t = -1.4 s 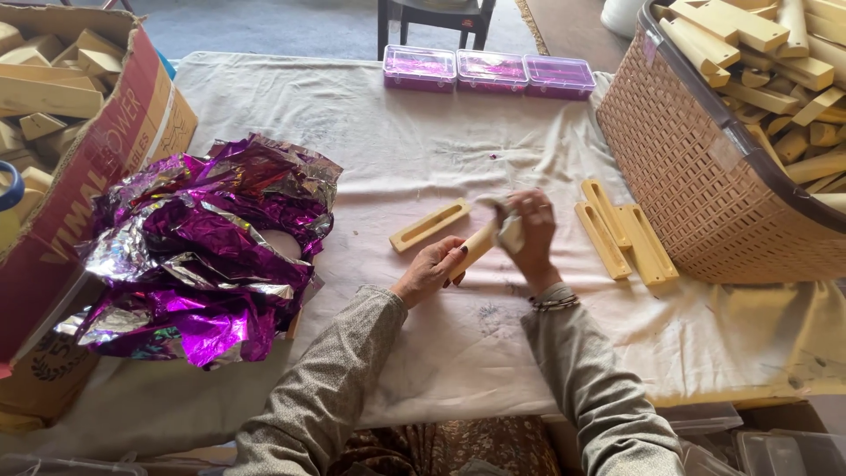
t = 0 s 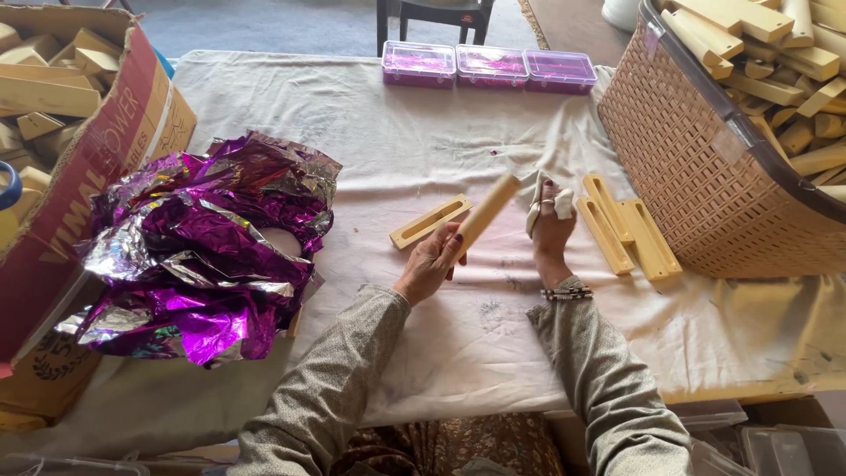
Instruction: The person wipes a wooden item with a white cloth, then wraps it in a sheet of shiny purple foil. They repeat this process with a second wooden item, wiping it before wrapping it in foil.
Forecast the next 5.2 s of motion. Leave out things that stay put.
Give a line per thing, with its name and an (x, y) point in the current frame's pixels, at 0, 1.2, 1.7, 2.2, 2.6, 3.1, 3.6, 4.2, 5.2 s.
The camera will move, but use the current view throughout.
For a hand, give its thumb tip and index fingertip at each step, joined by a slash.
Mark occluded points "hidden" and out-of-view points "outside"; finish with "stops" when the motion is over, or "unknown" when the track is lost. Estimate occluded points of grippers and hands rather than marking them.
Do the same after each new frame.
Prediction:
slotted wooden handle: (481, 218) (463, 244) (492, 229) (483, 252) stops
slotted wooden handle: (431, 222) (431, 222) (431, 222) (440, 220) (451, 209) (479, 240) (474, 245) (474, 242) (486, 239)
white wiping cloth: (550, 204) (494, 234) (457, 250) (517, 210) (514, 214) (527, 206) (500, 225) (517, 221) (461, 254)
left hand: (461, 241)/(470, 243) (455, 251)/(452, 251) (451, 248)/(457, 252) (426, 234)/(416, 216) (434, 226)/(430, 225) (461, 247)/(465, 255) (460, 246)/(468, 245) (465, 248)/(475, 265) (461, 254)/(468, 266)
right hand: (537, 188)/(532, 193) (493, 238)/(488, 217) (443, 250)/(448, 233) (515, 208)/(525, 203) (505, 205)/(520, 195) (513, 198)/(519, 199) (476, 223)/(489, 213) (503, 206)/(520, 205) (448, 246)/(459, 237)

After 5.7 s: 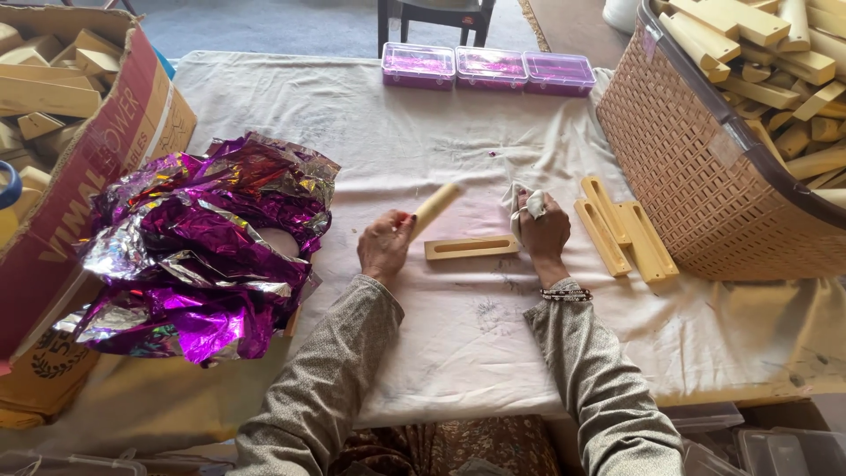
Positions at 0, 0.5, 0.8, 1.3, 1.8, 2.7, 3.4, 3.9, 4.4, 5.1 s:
slotted wooden handle: (472, 247) (472, 247) (465, 232) (475, 236) (461, 231) (455, 258) (416, 235) (453, 240) (461, 254) (469, 245)
slotted wooden handle: (431, 209) (442, 214) (415, 225) stops
white wiping cloth: (526, 205) (523, 208) (521, 208) (455, 250) (473, 241) (481, 236) (462, 241) (485, 223) (496, 232) (503, 217)
left hand: (411, 218)/(410, 221) (463, 273)/(455, 234) (435, 240)/(444, 229) (452, 248)/(458, 248) (444, 244)/(448, 247) (453, 241)/(464, 245) (436, 230)/(431, 210) (452, 253)/(449, 244) (457, 243)/(470, 252) (452, 241)/(462, 250)
right hand: (525, 193)/(533, 203) (516, 199)/(525, 204) (519, 204)/(528, 202) (444, 246)/(451, 232) (470, 226)/(481, 215) (462, 231)/(474, 222) (459, 248)/(456, 218) (479, 225)/(484, 207) (478, 225)/(491, 220) (487, 208)/(498, 208)

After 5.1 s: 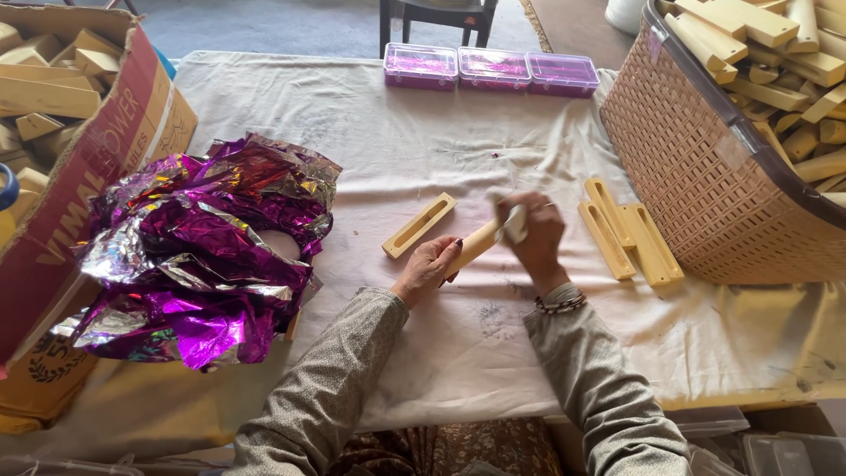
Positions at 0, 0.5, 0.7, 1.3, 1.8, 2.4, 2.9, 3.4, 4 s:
slotted wooden handle: (475, 245) (459, 226) (456, 235) (450, 242) (450, 239) (454, 235) (453, 239) (455, 238) (444, 236)
slotted wooden handle: (419, 225) (419, 225) (430, 218) (446, 218) (448, 233) (454, 228) (451, 234) (451, 244) (445, 246)
white wiping cloth: (509, 218) (554, 226) stops
left hand: (457, 242)/(467, 251) (441, 232)/(438, 231) (441, 229)/(437, 231) (426, 232)/(422, 226) (444, 255)/(444, 231) (444, 244)/(443, 220) (443, 244)/(441, 224) (440, 247)/(436, 222) (287, 235)/(295, 228)
right hand: (493, 209)/(504, 209) (467, 226)/(479, 191) (460, 241)/(461, 216) (466, 246)/(452, 223) (465, 245)/(459, 221) stops

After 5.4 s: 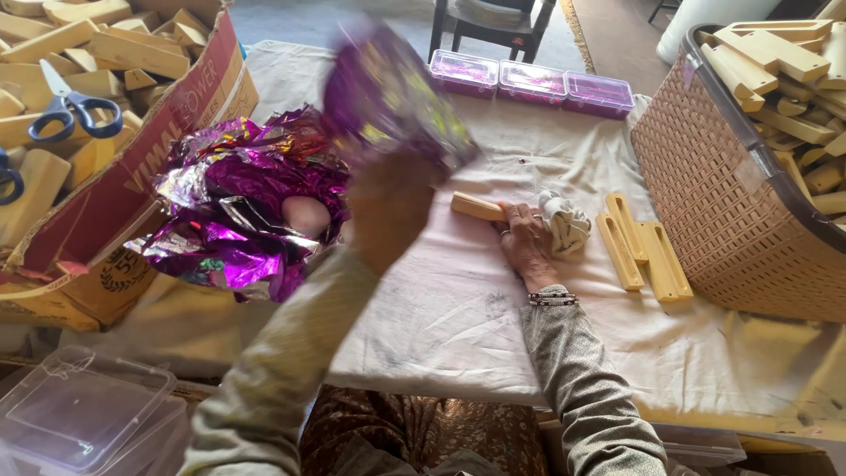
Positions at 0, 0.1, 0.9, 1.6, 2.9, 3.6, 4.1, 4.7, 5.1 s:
slotted wooden handle: (481, 212) (481, 213) (477, 221) (474, 245) (488, 210) (481, 205) (477, 210) (501, 235) (499, 238)
slotted wooden handle: (481, 205) (481, 206) (478, 214) (471, 236) (489, 202) (483, 198) (478, 203) (495, 215) (492, 217)
purple foil sheet: (394, 106) (456, 163) (463, 204) (461, 212) (474, 217) (467, 199) (480, 193) stops
left hand: (417, 171)/(423, 167) (459, 203)/(465, 200) (484, 241)/(477, 248) (439, 215)/(440, 198) (487, 274)/(492, 241) (475, 252)/(478, 225) (460, 213)/(457, 181) (484, 228)/(481, 205) (484, 234)/(479, 235)
right hand: (498, 225)/(498, 205) (520, 220)/(516, 198) (501, 223)/(503, 205) (505, 252)/(483, 229) (513, 218)/(514, 203) (505, 215)/(514, 199) (501, 220)/(508, 202) (445, 261)/(447, 230) (438, 274)/(440, 250)

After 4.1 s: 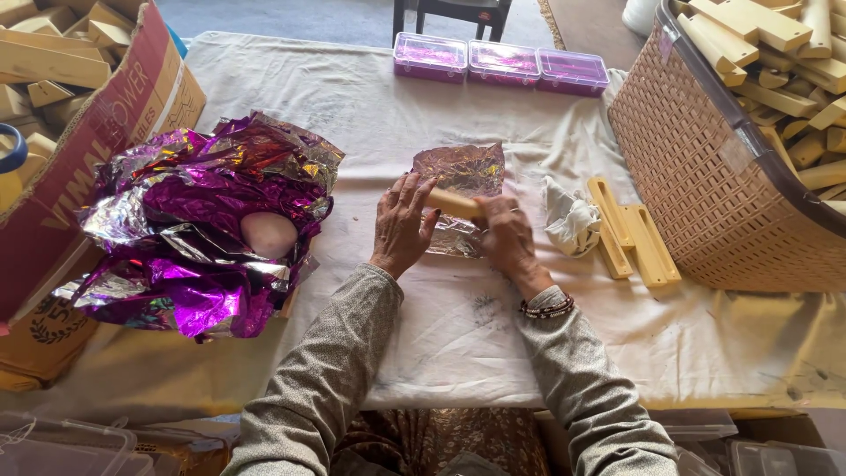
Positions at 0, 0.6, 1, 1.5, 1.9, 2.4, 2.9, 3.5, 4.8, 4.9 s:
slotted wooden handle: (455, 208) (482, 237) (480, 238) (454, 230) (453, 230) (453, 214) (457, 228) (451, 228) (454, 215) (455, 226)
slotted wooden handle: (455, 200) (474, 214) (471, 216) (450, 210) (450, 212) (459, 205) (456, 203) (443, 214) (454, 207) (455, 218)
left hand: (437, 213)/(431, 179) (463, 229)/(458, 204) (464, 235)/(459, 236) (440, 223)/(434, 211) (445, 247)/(437, 221) (423, 211)/(426, 194) (438, 227)/(437, 219) (431, 218)/(424, 204) (441, 230)/(428, 184) (440, 228)/(440, 200)
right hand: (480, 216)/(486, 196) (425, 268)/(425, 235) (419, 282)/(419, 256) (457, 243)/(459, 209) (459, 252)/(462, 220) (480, 221)/(486, 213) (484, 216)/(478, 198) (452, 244)/(459, 212) (477, 219)/(473, 197) (476, 227)/(465, 204)

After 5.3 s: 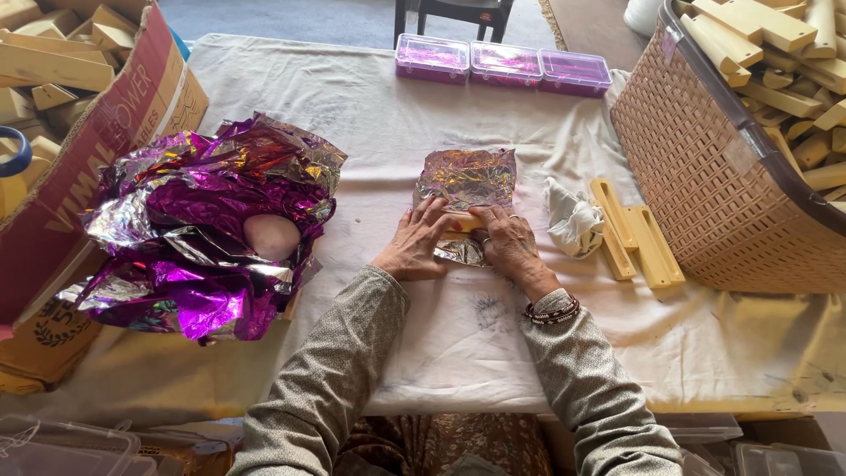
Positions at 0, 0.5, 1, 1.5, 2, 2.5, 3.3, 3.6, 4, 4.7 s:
left hand: (449, 270)/(454, 222) (447, 231)/(443, 224) (423, 213)/(422, 204) (459, 243)/(456, 222) (455, 243)/(457, 221) (444, 239)/(450, 219) (438, 239)/(437, 218) (437, 228)/(436, 207) (431, 239)/(427, 212) (436, 236)/(429, 208)
right hand: (474, 233)/(469, 209) (467, 229)/(465, 212) (478, 224)/(477, 218) (479, 225)/(476, 216) (511, 211)/(513, 205) (473, 245)/(468, 221) (487, 219)/(491, 206) (481, 224)/(479, 212) (481, 220)/(486, 214) (481, 224)/(487, 214)

